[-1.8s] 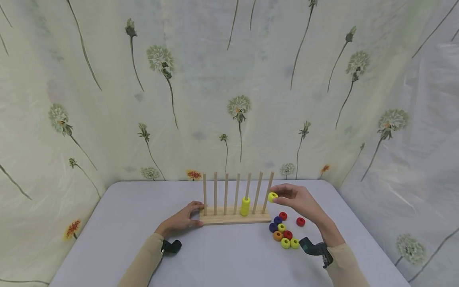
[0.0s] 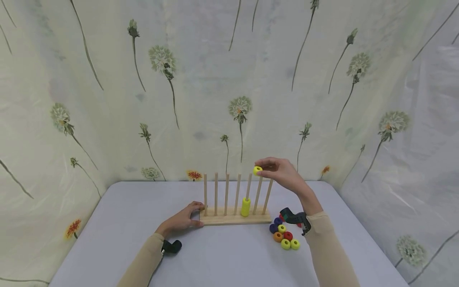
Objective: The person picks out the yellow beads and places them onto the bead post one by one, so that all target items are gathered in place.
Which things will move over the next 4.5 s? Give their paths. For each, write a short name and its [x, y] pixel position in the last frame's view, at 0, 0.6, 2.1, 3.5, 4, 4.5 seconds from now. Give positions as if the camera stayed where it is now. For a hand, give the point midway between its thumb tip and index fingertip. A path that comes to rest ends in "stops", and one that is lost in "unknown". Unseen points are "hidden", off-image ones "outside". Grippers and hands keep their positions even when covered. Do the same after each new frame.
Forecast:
yellow bead: [257, 170] [253, 169] [247, 197] stops
right hand: [265, 168] [260, 167] [258, 168] [276, 192] [295, 214] [303, 228]

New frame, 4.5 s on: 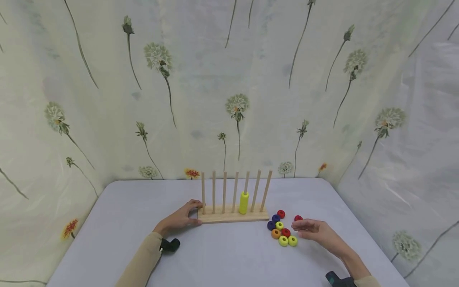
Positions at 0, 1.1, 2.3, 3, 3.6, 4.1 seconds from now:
yellow bead: [293, 241] [291, 241] [292, 232] [275, 224] [264, 212] [262, 192]
right hand: [301, 225] [295, 235] [297, 227] [282, 219] [270, 208] [270, 189]

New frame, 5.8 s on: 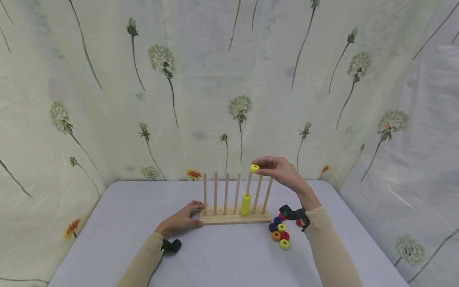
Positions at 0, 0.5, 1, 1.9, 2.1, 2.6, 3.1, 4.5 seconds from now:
yellow bead: [255, 168] [253, 169] [252, 170] [247, 193] stops
right hand: [263, 167] [260, 168] [259, 169] [261, 168] [262, 168] [268, 174] [279, 196] [290, 220]

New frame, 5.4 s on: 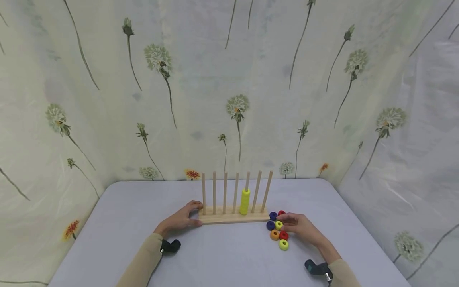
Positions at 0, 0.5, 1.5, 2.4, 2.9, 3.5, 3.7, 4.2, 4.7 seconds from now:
yellow bead: [279, 225] [279, 225] [277, 217] [266, 196] [261, 182] [256, 169] [254, 168] [251, 168] [250, 168]
right hand: [285, 220] [285, 220] [285, 213] [274, 193] [270, 180] [265, 168] [264, 167] [261, 166] [259, 166]

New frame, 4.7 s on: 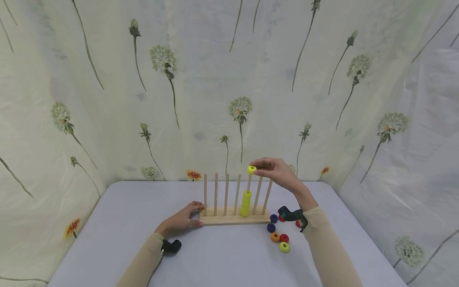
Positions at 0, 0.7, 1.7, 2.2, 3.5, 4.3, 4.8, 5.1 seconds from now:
yellow bead: [252, 170] [248, 189] stops
right hand: [261, 168] [261, 169] [264, 168] [267, 175] [290, 225] [290, 238] [288, 242] [288, 241]

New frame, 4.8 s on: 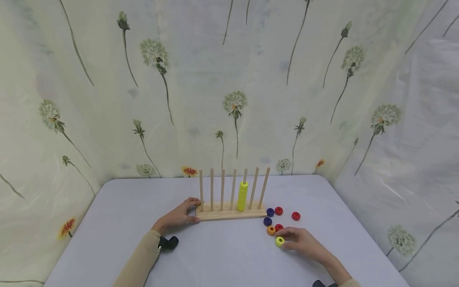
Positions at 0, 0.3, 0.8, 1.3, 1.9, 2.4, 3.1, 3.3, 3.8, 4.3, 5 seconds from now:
yellow bead: [280, 242] [280, 241] [279, 239] [274, 229] [260, 214] [256, 195] [253, 175] [252, 170] [250, 165] [248, 165] [244, 180]
right hand: [284, 236] [284, 235] [284, 232] [280, 224] [267, 210] [263, 193] [261, 173] [260, 169] [257, 164] stops

